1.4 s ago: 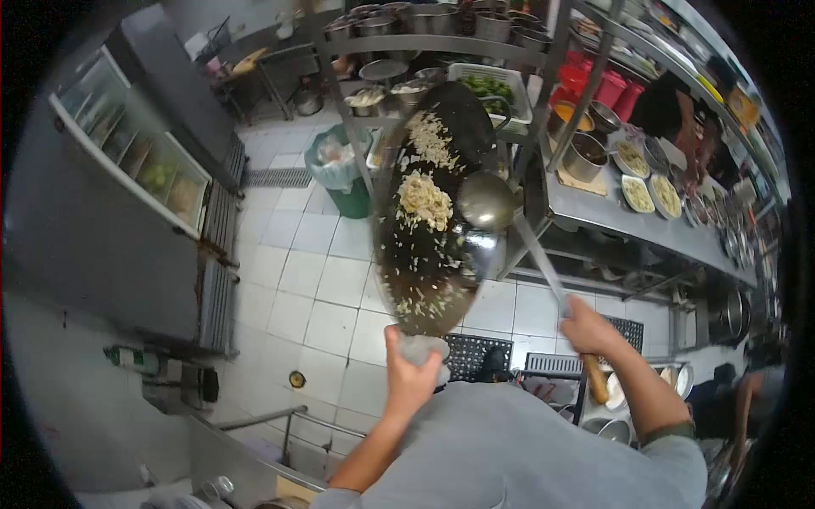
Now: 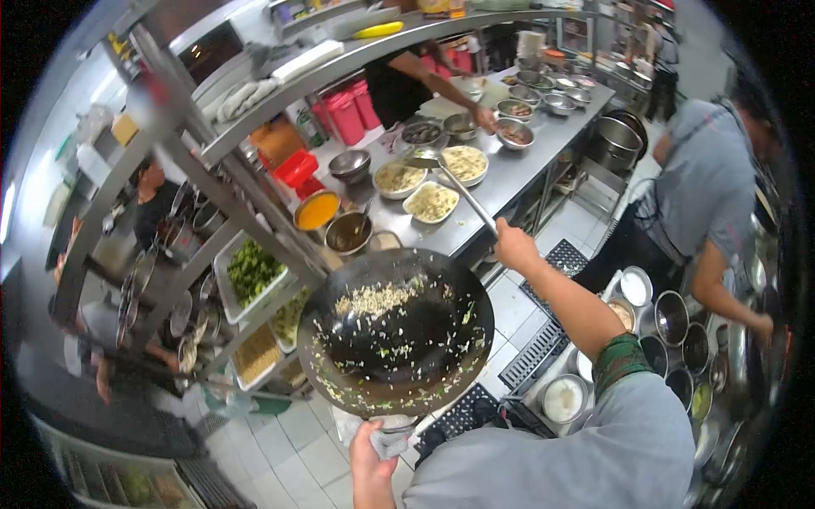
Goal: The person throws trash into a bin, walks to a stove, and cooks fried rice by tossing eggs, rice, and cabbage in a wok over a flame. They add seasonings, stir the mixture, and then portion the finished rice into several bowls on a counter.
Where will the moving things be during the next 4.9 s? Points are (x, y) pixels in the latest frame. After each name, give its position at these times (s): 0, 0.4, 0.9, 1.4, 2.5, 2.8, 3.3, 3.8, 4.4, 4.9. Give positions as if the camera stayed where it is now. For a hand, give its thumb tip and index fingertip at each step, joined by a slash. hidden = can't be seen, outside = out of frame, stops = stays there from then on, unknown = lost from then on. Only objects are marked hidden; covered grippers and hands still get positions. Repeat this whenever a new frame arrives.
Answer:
large black wok: (396, 333) (416, 342) (606, 505) hidden hidden hidden hidden hidden hidden hidden
long metal ladle with wooden handle: (469, 200) (548, 314) hidden hidden hidden hidden hidden hidden hidden hidden
grey cloth: (379, 433) (328, 449) outside hidden outside outside outside outside outside outside
left hand: (376, 424)/(382, 415) (368, 437)/(376, 424) outside unknown
right hand: (501, 244)/(503, 233) (546, 391)/(548, 383) unknown

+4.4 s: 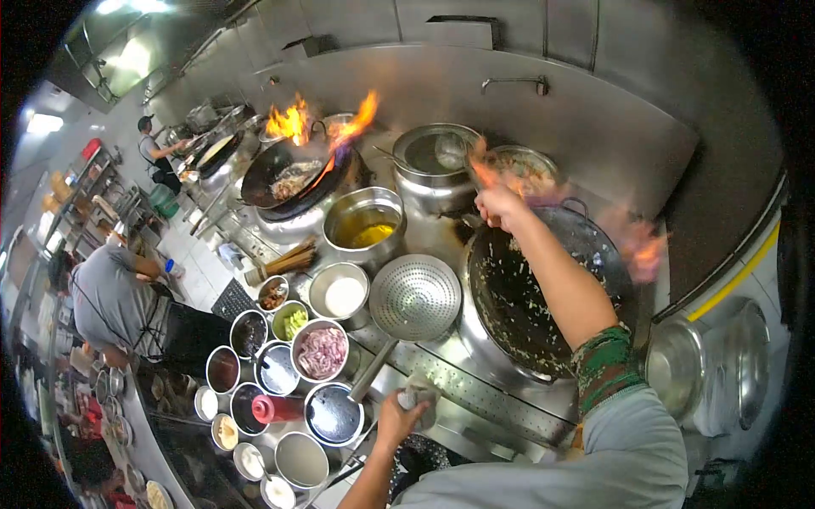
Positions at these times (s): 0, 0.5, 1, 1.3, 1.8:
long metal ladle with wooden handle: (474, 174) (535, 204) (664, 349) (653, 406) (605, 281)
grey cloth: (419, 398) (416, 416) stops
left hand: (426, 405)/(406, 393) (553, 401)/(555, 380) (545, 386)/(539, 381) (544, 380)/(540, 377) (547, 392)/(546, 380)
right hand: (481, 197)/(481, 193) (569, 219)/(551, 226) (678, 403)/(675, 394) (654, 496)/(662, 468) (619, 371)/(621, 342)

